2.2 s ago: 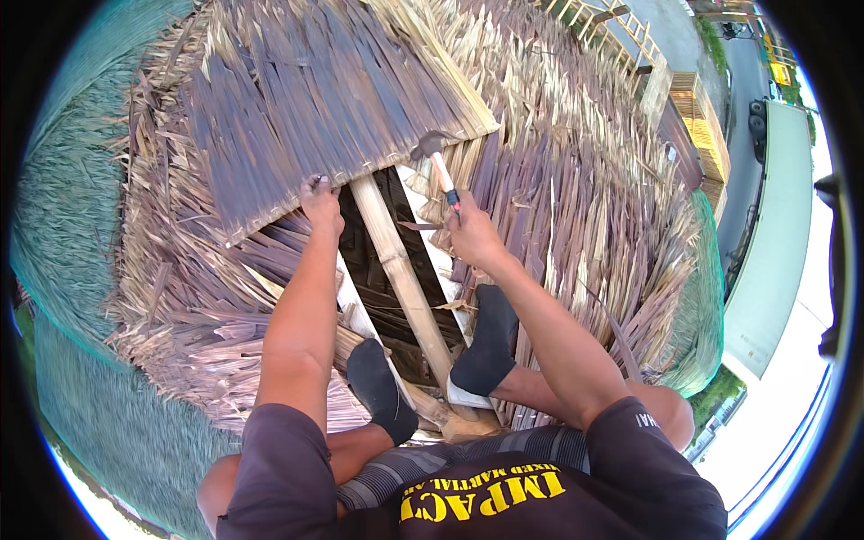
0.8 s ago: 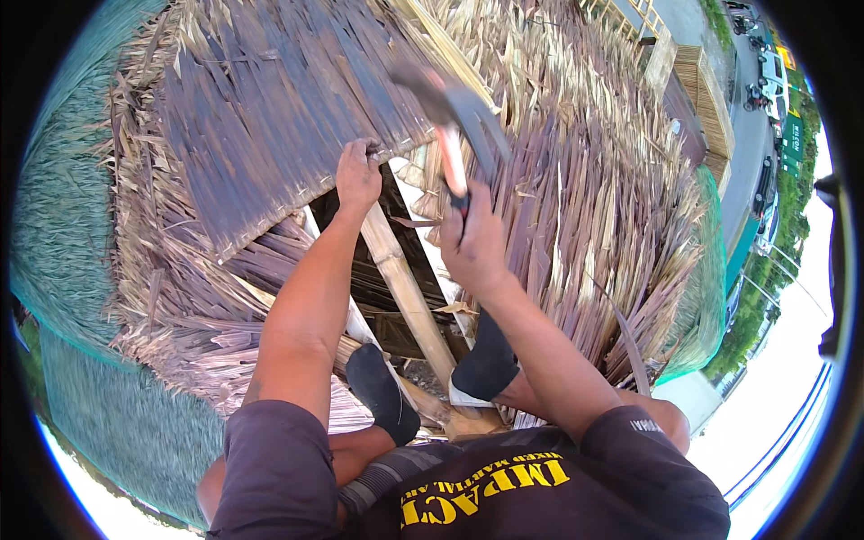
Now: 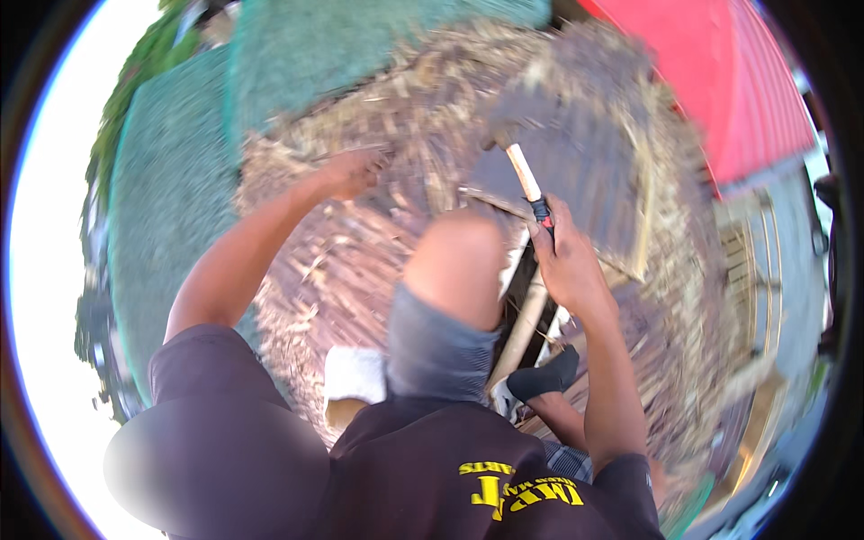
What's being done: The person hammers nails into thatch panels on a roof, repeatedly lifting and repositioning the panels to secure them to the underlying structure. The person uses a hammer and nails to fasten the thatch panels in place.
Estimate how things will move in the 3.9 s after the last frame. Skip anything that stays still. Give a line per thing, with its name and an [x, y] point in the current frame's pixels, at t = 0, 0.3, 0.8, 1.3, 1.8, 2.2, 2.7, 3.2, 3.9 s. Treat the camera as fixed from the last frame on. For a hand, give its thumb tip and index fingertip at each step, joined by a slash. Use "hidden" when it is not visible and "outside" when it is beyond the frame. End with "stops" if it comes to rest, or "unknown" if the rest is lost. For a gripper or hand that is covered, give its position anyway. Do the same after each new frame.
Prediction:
claw hammer: [524, 175] [314, 313] [325, 367] [331, 327] [413, 290] [625, 210] [553, 262] [549, 237] [555, 240]
handful of nails: hidden hidden hidden [322, 413] [387, 387] [526, 225] [525, 205] [522, 217] [521, 214]
left hand: [370, 179]/[380, 170] [331, 419]/[335, 421] [375, 399]/[371, 395] [333, 414]/[330, 407] [371, 378]/[392, 377] [519, 202]/[513, 204] [526, 209]/[530, 203] [524, 222]/[525, 217] [515, 217]/[524, 210]
right hand: [540, 232]/[548, 214] [349, 353]/[346, 317] [360, 402]/[359, 373] [354, 381]/[360, 344] [390, 381]/[396, 371] [564, 236]/[563, 241] [540, 287]/[543, 293] [542, 259]/[551, 262] [542, 253]/[552, 255]

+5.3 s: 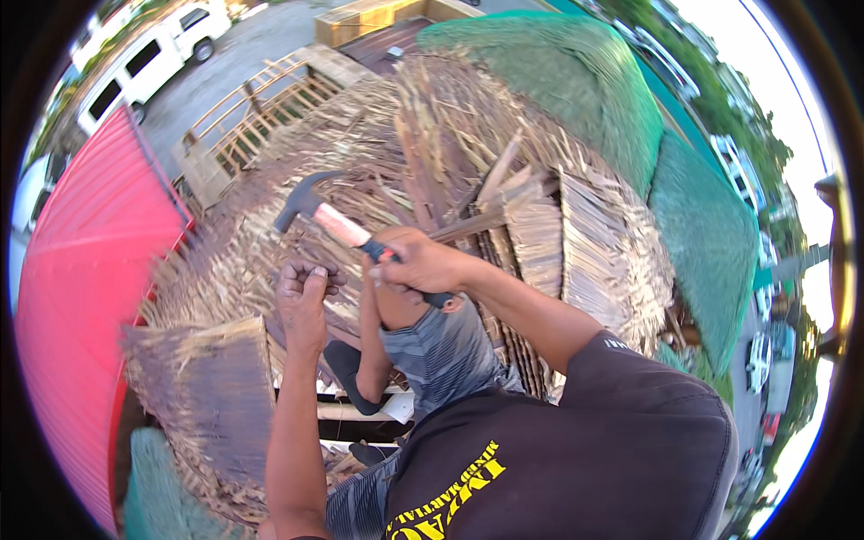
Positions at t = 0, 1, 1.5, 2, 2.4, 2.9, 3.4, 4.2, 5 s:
claw hammer: [351, 234] [532, 234] [436, 160] [222, 275] [220, 302] [284, 366] [291, 366] [287, 379] [271, 374]
single thatch panel: [607, 256] [577, 253] [365, 153] [155, 374] [205, 400] [249, 400] [251, 403] [260, 403] [260, 403]
handful of nails: [328, 279] hidden hidden hidden hidden hidden [302, 423] [287, 387] hidden
left hand: [326, 269]/[319, 262] [520, 298]/[518, 295] [356, 215]/[349, 211] [202, 359]/[198, 357] [230, 419]/[229, 419] [294, 426]/[294, 428] [297, 424]/[297, 423] [288, 386]/[286, 386] [297, 418]/[298, 420]
right hand: [372, 271]/[389, 275] [523, 243]/[516, 251] [430, 188]/[416, 196] [225, 309]/[231, 312] [233, 324]/[238, 323] [301, 374]/[307, 364] [309, 372]/[312, 360] [303, 383]/[302, 374] [294, 377]/[294, 369]

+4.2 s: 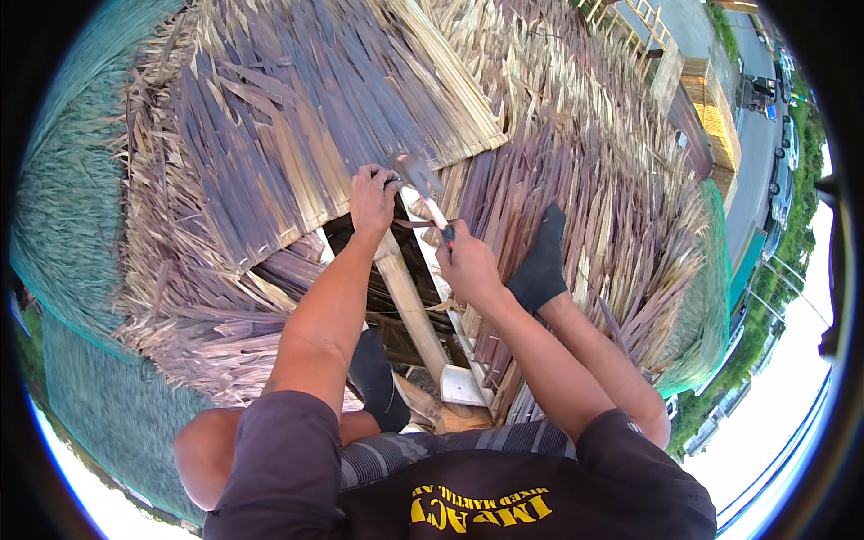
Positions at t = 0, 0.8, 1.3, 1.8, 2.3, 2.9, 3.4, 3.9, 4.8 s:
claw hammer: [433, 209] [434, 180] [445, 181] [446, 188] [408, 191] [368, 227] [345, 233] [345, 241] [637, 253]
handful of nails: [391, 181] hidden hidden [425, 216] [394, 225] [289, 223] [308, 220] hidden hidden
left hand: [395, 184]/[392, 176] [337, 198]/[332, 195] [338, 197]/[334, 195] [432, 220]/[432, 210] [401, 230]/[404, 224] [295, 222]/[293, 213] [315, 222]/[309, 215] [308, 225]/[303, 212] [585, 298]/[601, 274]
right hand: [442, 245]/[453, 238] [449, 230]/[459, 222] [445, 229]/[456, 220] [434, 215]/[438, 228] [403, 227]/[413, 234] [390, 260]/[401, 251] [367, 269]/[380, 259] [373, 260]/[380, 248] [602, 300]/[595, 295]

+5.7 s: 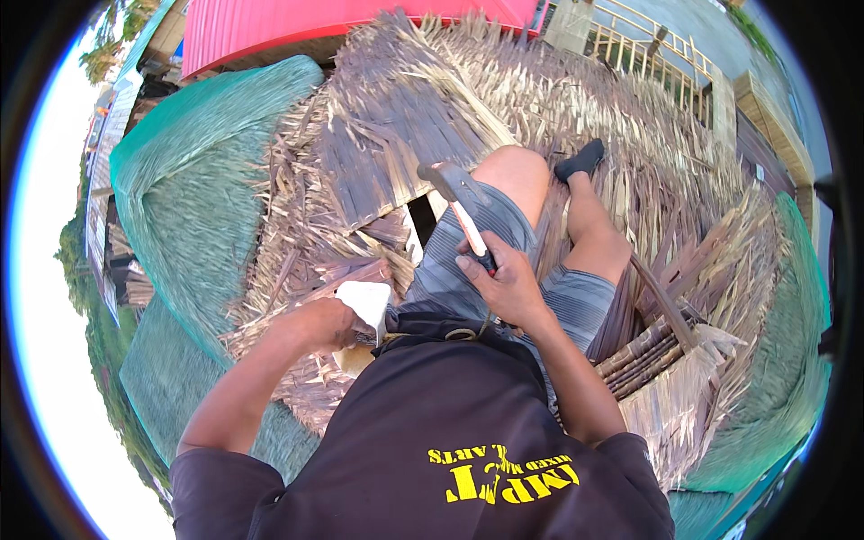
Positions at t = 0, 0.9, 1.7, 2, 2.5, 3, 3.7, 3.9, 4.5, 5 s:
claw hammer: [467, 227] [569, 449] outside [558, 527] [549, 526] [554, 532] outside hidden hidden [645, 401]
bundle of thatch panels: [675, 391] [675, 391] [647, 498] [639, 494] [636, 494] [635, 499] outside outside [818, 296] [666, 277]
left hand: [347, 339]/[360, 336] [571, 410]/[577, 431] [643, 476]/[648, 474] [634, 468]/[640, 465] [633, 466]/[639, 465] [636, 470]/[641, 469] [622, 492]/[669, 495] [712, 470]/[754, 447] unknown
right hand: [463, 260]/[468, 248] [570, 433]/[566, 441] outside [570, 517]/[569, 522] [569, 525]/[563, 523] [571, 525]/[566, 528] outside unknown

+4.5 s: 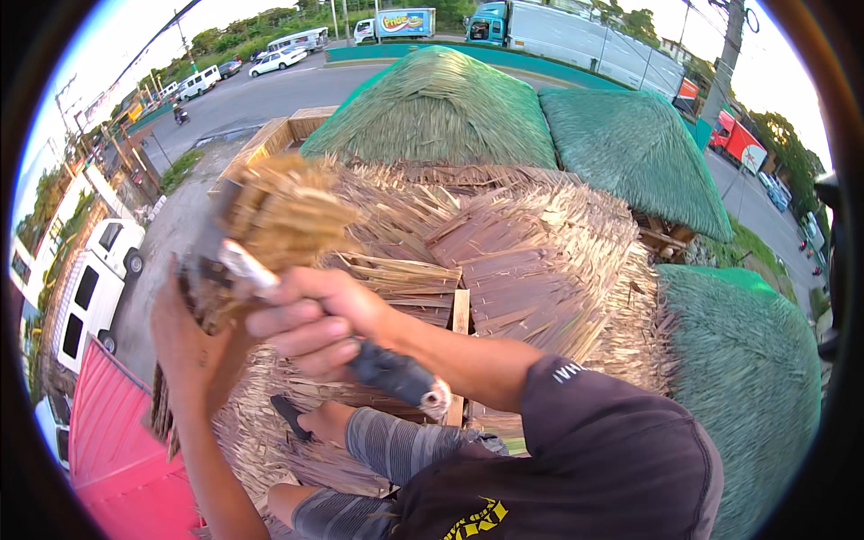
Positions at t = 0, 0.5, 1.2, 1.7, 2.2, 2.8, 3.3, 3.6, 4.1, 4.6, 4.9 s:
claw hammer: [304, 313] [415, 367] [394, 346] [398, 350] [499, 347] [601, 301] [564, 269] [549, 313] [530, 324] [660, 217] [548, 245]
bundle of thatch panels: [243, 270] [328, 374] [325, 369] [331, 371] [315, 327] [415, 237] [451, 249] [453, 274] [454, 288] [454, 277] [454, 277]
left hand: [227, 315]/[179, 267] [358, 367]/[345, 334] [352, 353]/[337, 324] [357, 349]/[339, 319] [301, 325]/[279, 297] [443, 276]/[472, 263] [508, 273]/[527, 254] [499, 322]/[520, 303] [461, 337]/[479, 314] [474, 340]/[486, 318] [468, 343]/[469, 312]
right hand: [277, 292]/[282, 294] [421, 375]/[428, 374] [387, 339]/[391, 353] [380, 336]/[395, 361] [488, 350]/[495, 356] [576, 291]/[574, 290] [566, 285]/[565, 254] [548, 322]/[551, 303] [525, 328]/[530, 317] [642, 200]/[643, 204] [550, 252]/[546, 238]

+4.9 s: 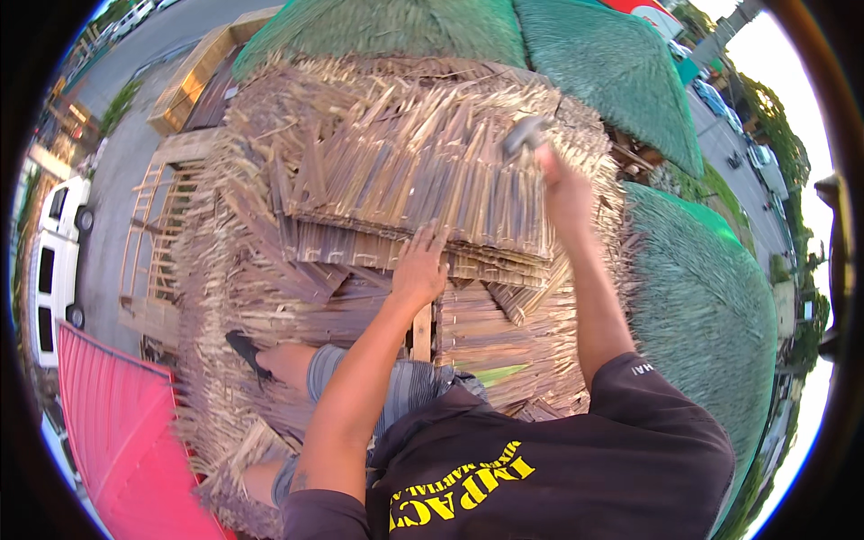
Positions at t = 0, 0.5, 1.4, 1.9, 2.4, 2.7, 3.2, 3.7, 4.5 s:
claw hammer: [547, 162] [399, 221] [407, 227] [330, 257] [379, 255] [381, 277] [381, 305] [395, 483] [414, 477]
left hand: [438, 268]/[438, 232] [315, 307]/[312, 294] [321, 259]/[317, 244] [306, 470]/[289, 463] [338, 479]/[318, 475] [334, 469]/[315, 464] [325, 429]/[308, 421] [505, 472]/[509, 464] [492, 433]/[496, 433]
right hand: [549, 171]/[544, 153] [397, 235]/[378, 200] [403, 238]/[387, 210] [345, 261]/[341, 250] [383, 269]/[380, 261] [382, 293]/[375, 285] [381, 315]/[362, 323] [410, 484]/[399, 482] [429, 479]/[420, 469]

